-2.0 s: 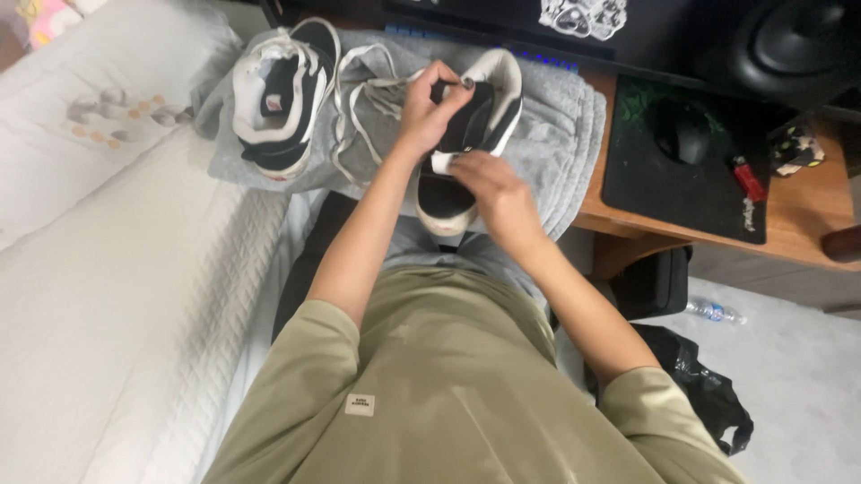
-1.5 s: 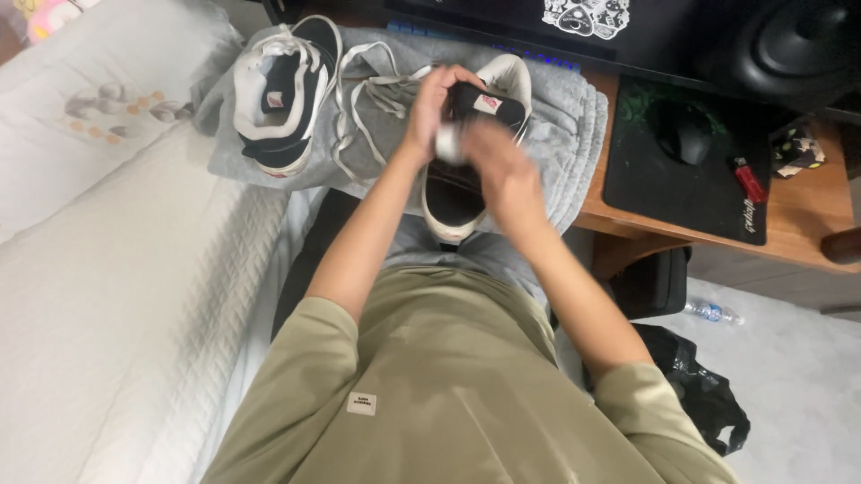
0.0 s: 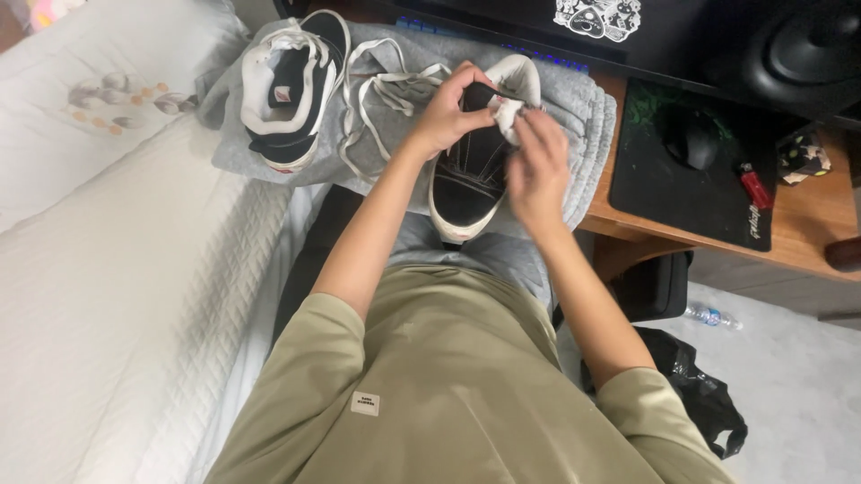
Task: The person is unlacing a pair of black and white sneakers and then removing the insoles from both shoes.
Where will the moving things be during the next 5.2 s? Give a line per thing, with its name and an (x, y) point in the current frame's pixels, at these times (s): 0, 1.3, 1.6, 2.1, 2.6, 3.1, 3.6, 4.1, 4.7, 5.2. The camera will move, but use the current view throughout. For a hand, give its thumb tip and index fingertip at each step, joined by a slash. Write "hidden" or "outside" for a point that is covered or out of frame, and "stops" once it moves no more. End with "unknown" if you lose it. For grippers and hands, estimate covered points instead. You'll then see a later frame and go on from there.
black and white sneaker: (479, 151) (481, 151) (481, 148) (481, 148) (482, 146) (481, 147) (482, 148) (480, 152) (482, 139) (488, 130)
white cleaning wipe: (507, 117) (487, 143) (477, 157) (451, 174) (455, 164) (449, 160) (463, 154) (517, 154) (534, 82) (514, 64)
left hand: (503, 113)/(492, 95) (494, 106)/(484, 91) (497, 106)/(487, 93) (500, 108)/(484, 93) (491, 79)/(486, 85) (464, 47)/(498, 90) (470, 58)/(490, 92) (529, 104)/(509, 117) (505, 89)/(491, 102) (496, 70)/(476, 85)
right hand: (524, 150)/(516, 119) (531, 151)/(502, 139) (488, 183)/(477, 173) (473, 191)/(455, 181) (474, 178)/(461, 168) (465, 179)/(465, 176) (502, 169)/(481, 159) (543, 179)/(538, 184) (541, 116)/(541, 93) (540, 96)/(530, 68)

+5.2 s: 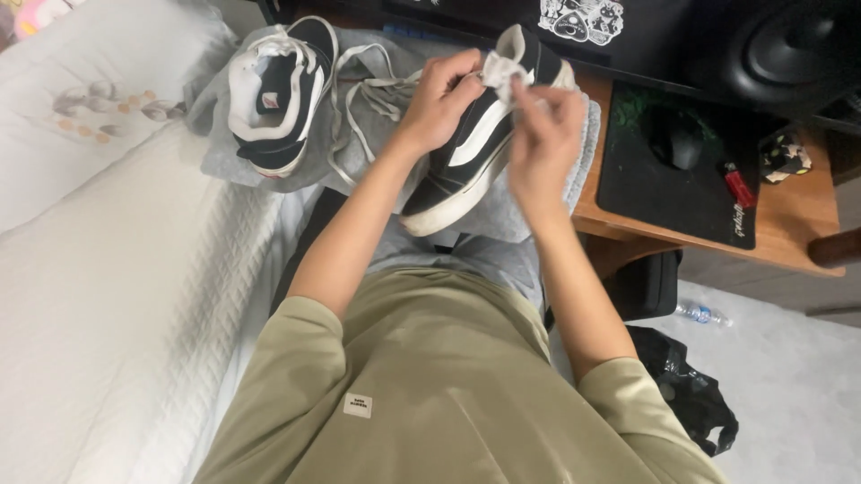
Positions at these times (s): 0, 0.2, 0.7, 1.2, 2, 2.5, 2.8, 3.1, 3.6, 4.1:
black and white sneaker: (478, 137) (486, 122) (484, 128) (478, 134) (460, 111) (453, 109) (462, 116) (460, 128) (457, 133) (449, 120)
white cleaning wipe: (502, 73) (418, 188) (426, 169) (478, 140) (436, 203) (420, 219) (454, 153) (457, 150) (460, 139) (429, 235)
left hand: (484, 78)/(465, 93) (475, 78)/(464, 98) (468, 86)/(451, 103) (463, 95)/(449, 113) (423, 73)/(411, 84) (407, 72)/(399, 83) (417, 76)/(412, 88) (420, 96)/(413, 103) (432, 100)/(423, 113) (433, 64)/(416, 88)
right hand: (528, 103)/(517, 76) (446, 196)/(427, 182) (444, 173)/(446, 161) (514, 156)/(497, 138) (465, 216)/(449, 206) (453, 228)/(435, 221) (472, 184)/(472, 193) (479, 160)/(474, 151) (486, 158)/(480, 156) (464, 244)/(450, 234)

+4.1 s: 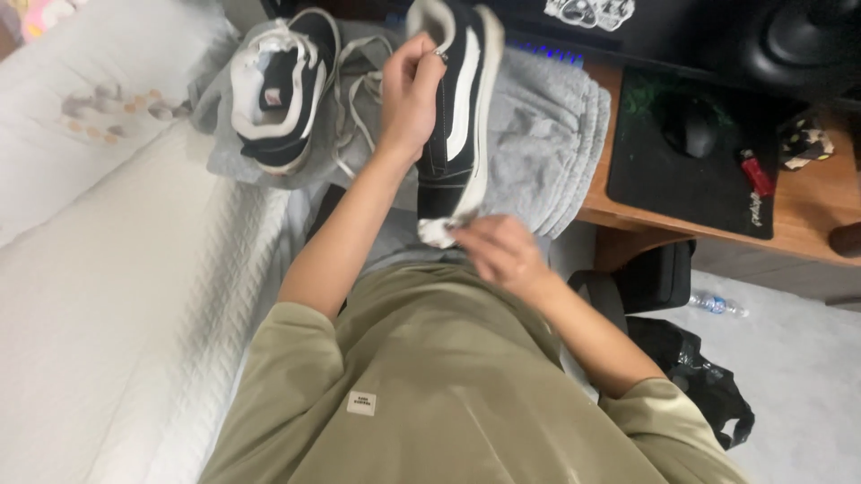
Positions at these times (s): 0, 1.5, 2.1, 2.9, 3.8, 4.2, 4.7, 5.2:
black and white sneaker: (455, 114) (463, 130) (484, 120) (471, 136) (480, 136) (471, 144) (479, 136) (492, 133)
white cleaning wipe: (436, 233) (545, 134) (515, 105) (510, 102) (519, 94) (552, 68) (491, 109) (433, 202)
left hand: (437, 58)/(419, 82) (438, 181)/(430, 129) (488, 142)/(449, 119) (474, 100)/(459, 106) (468, 104)/(464, 114) (451, 109)/(452, 96) (458, 95)/(453, 87) (467, 114)/(459, 97)
right hand: (471, 241)/(458, 232) (524, 192)/(551, 146) (501, 170)/(500, 138) (501, 146)/(493, 120) (526, 144)/(513, 119) (571, 115)/(550, 90) (495, 155)/(496, 123) (457, 207)/(442, 204)

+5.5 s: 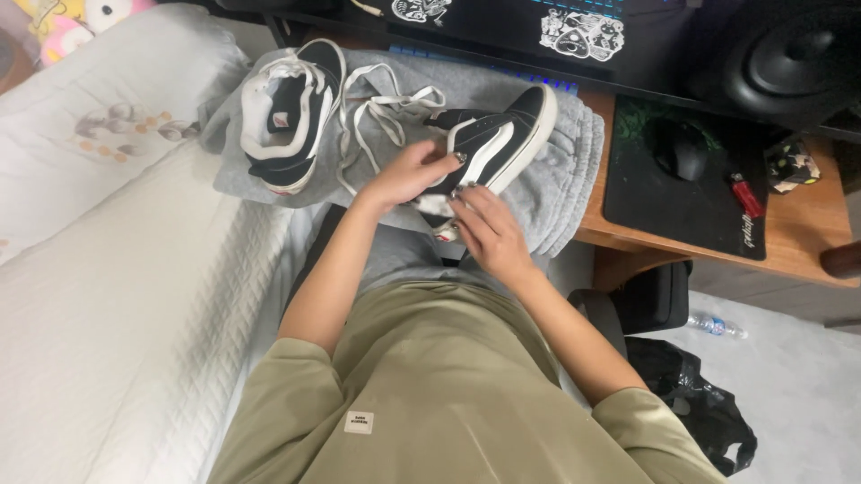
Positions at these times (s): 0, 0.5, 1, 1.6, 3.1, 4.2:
black and white sneaker: (484, 159) (484, 157) (478, 146) (471, 150) (461, 157) (475, 166)
white cleaning wipe: (435, 204) (423, 216) (454, 199) (472, 200) (529, 91) (511, 101)
left hand: (467, 155)/(458, 160) (463, 155)/(468, 167) (461, 142)/(467, 154) (454, 141)/(460, 143) (470, 197)/(478, 181) (473, 216)/(490, 201)
right hand: (454, 221)/(448, 204) (444, 229)/(432, 222) (475, 186)/(467, 174) (499, 196)/(491, 194) (540, 102)/(542, 98) (535, 107)/(524, 99)

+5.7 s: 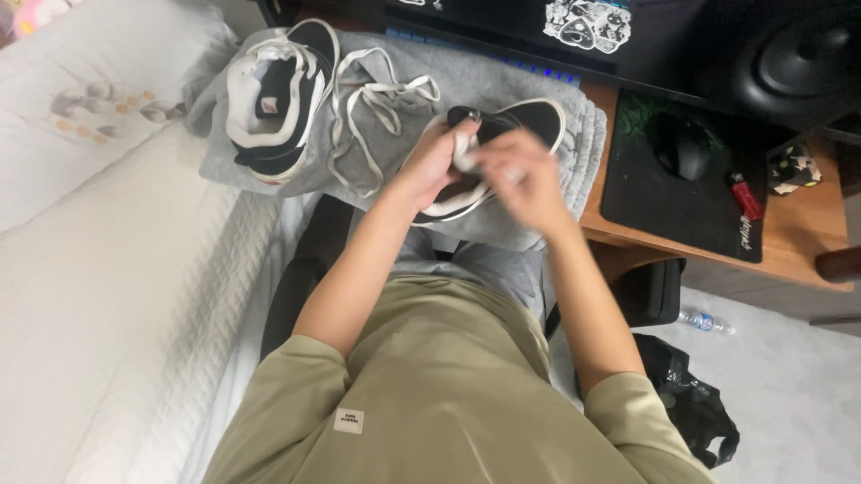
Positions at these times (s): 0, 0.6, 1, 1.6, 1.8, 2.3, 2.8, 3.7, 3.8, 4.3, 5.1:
black and white sneaker: (479, 161) (483, 148) (486, 144) (480, 144) (462, 145) stops
white cleaning wipe: (467, 155) (513, 125) (480, 146) (472, 198) (481, 196) (511, 183) stops
left hand: (476, 122)/(470, 137) (470, 89)/(472, 106) (492, 111)/(491, 112) (435, 158)/(458, 148) (430, 166)/(453, 154) (477, 168)/(482, 162) (466, 167)/(474, 161) (471, 177)/(484, 150) (471, 180)/(482, 152) (463, 170)/(464, 146) (458, 164)/(479, 164)
right hand: (485, 165)/(475, 161) (528, 162)/(515, 166) (504, 183)/(492, 164) (469, 206)/(468, 176) (476, 207)/(471, 176) (509, 195)/(496, 164) stops

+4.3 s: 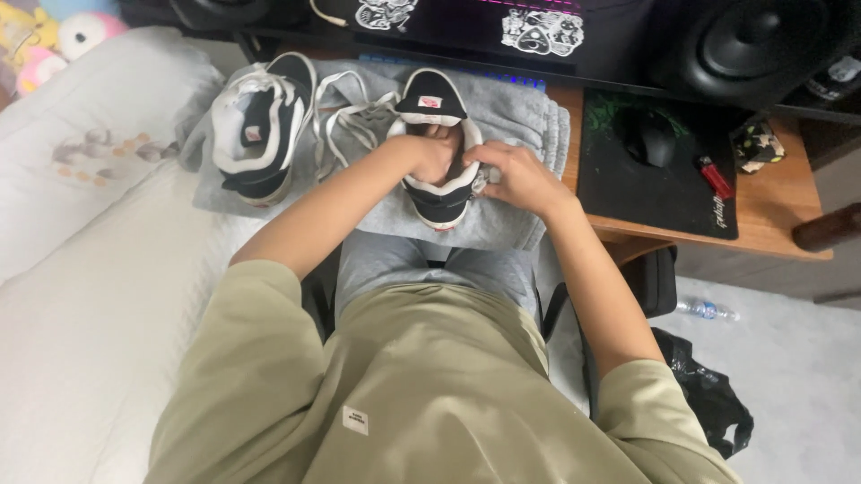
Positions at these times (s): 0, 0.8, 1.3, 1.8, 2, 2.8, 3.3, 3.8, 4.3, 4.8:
left hand: (438, 176)/(437, 154) (431, 170)/(451, 169) (428, 175)/(442, 165) (443, 165)/(441, 162) (438, 170)/(440, 161) (449, 147)/(437, 152) (442, 161)/(436, 161) (429, 168)/(458, 150) (437, 167)/(452, 155) (437, 177)/(459, 175)
right hand: (475, 197)/(463, 162) (476, 195)/(463, 161) (472, 194)/(462, 161) (474, 192)/(459, 162) (475, 193)/(461, 162) (473, 190)/(459, 166) (473, 183)/(461, 161) (479, 177)/(478, 163) stops

